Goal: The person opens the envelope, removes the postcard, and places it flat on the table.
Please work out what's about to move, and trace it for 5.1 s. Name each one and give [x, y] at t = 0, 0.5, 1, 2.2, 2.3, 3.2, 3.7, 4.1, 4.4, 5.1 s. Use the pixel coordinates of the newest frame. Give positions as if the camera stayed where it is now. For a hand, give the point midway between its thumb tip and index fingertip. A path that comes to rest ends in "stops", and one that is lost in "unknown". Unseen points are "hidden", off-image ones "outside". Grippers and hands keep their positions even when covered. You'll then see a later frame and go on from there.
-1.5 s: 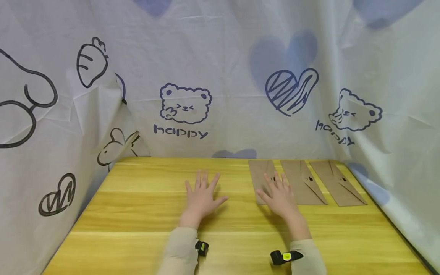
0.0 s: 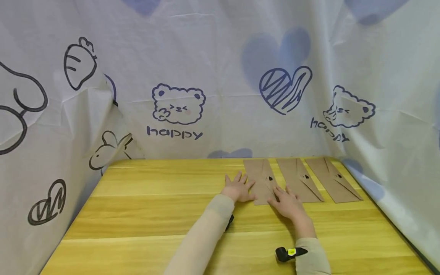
brown paper envelope: [261, 180] [255, 183] [245, 185] [210, 198] [205, 200] [172, 210] [153, 215] [137, 218] [125, 221] [114, 222]
right hand: [267, 190] [261, 192] [253, 195] [219, 211] [215, 214] [181, 230] [162, 235] [145, 240] [132, 245] [120, 243]

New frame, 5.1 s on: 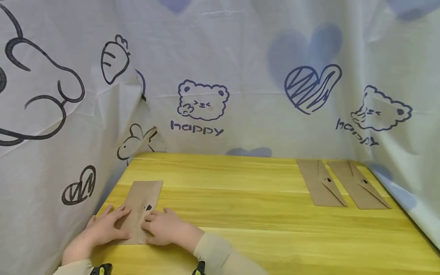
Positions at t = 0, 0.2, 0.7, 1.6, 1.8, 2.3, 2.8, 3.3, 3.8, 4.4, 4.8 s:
left hand: [136, 217] [135, 216] [135, 216] [136, 217] [136, 217] [136, 218] [148, 211] stops
right hand: [144, 229] [140, 228] [137, 228] [157, 228] [161, 225] [164, 215] stops

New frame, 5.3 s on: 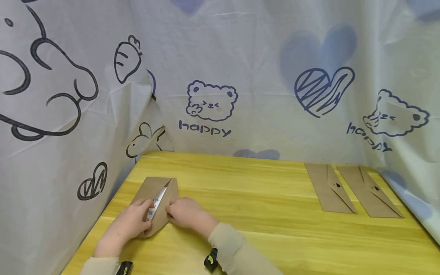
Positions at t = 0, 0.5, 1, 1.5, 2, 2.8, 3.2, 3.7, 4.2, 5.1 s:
white postcard with Chinese text: [157, 204] [157, 204] [156, 204] [158, 207] [159, 209] [165, 211] [167, 210] [166, 209] [165, 212] [176, 208]
right hand: [172, 212] [168, 206] [158, 204] [161, 208] [163, 209] [175, 211] [175, 206] [178, 189] [177, 190] [188, 187]

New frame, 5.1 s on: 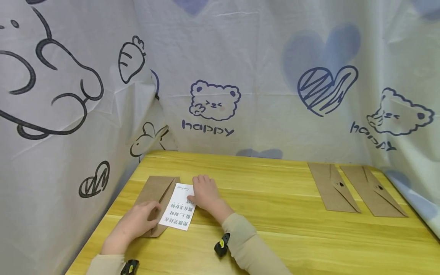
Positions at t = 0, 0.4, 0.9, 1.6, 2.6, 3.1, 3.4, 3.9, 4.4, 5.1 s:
brown paper envelope: [152, 203] [151, 204] [148, 205] [147, 205] [143, 207] stops
white postcard with Chinese text: [179, 206] [186, 207] [192, 209] [188, 212] [192, 210] stops
left hand: [161, 211] [160, 211] [158, 213] [156, 211] [195, 181] [232, 177] [252, 180] [279, 189] [299, 189] [309, 194]
right hand: [192, 186] [197, 187] [202, 189] [198, 192] [230, 172] [267, 176] [291, 181] [317, 189] [326, 198] [317, 202]

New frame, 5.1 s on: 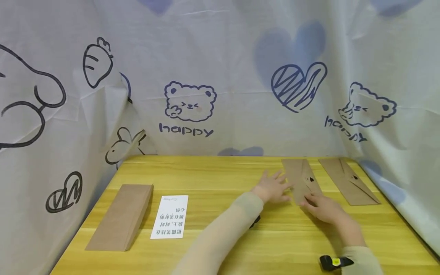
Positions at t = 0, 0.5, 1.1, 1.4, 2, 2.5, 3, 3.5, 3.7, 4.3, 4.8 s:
brown paper envelope: [302, 182] [292, 183] [281, 184] [274, 186] [259, 194] [246, 200] [234, 208] [222, 213] [219, 214] stops
left hand: [288, 189] [280, 188] [270, 191] [265, 193] [250, 200] [237, 207] [224, 215] [213, 220] [209, 222] unknown
right hand: [297, 196] [284, 199] [275, 204] [270, 207] [255, 216] [244, 225] [233, 237] [226, 237] [222, 235] [221, 231] [239, 220]

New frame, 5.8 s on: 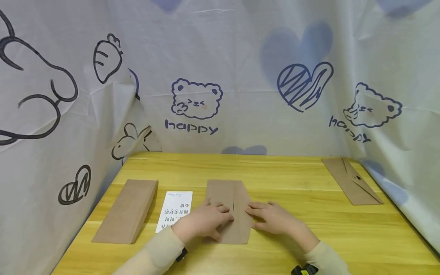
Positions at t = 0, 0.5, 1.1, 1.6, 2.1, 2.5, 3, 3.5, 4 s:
left hand: [225, 226] [234, 234] [236, 233] [234, 230] stops
right hand: [246, 212] [246, 211] [246, 212] [246, 211] [247, 211] [240, 205] stops

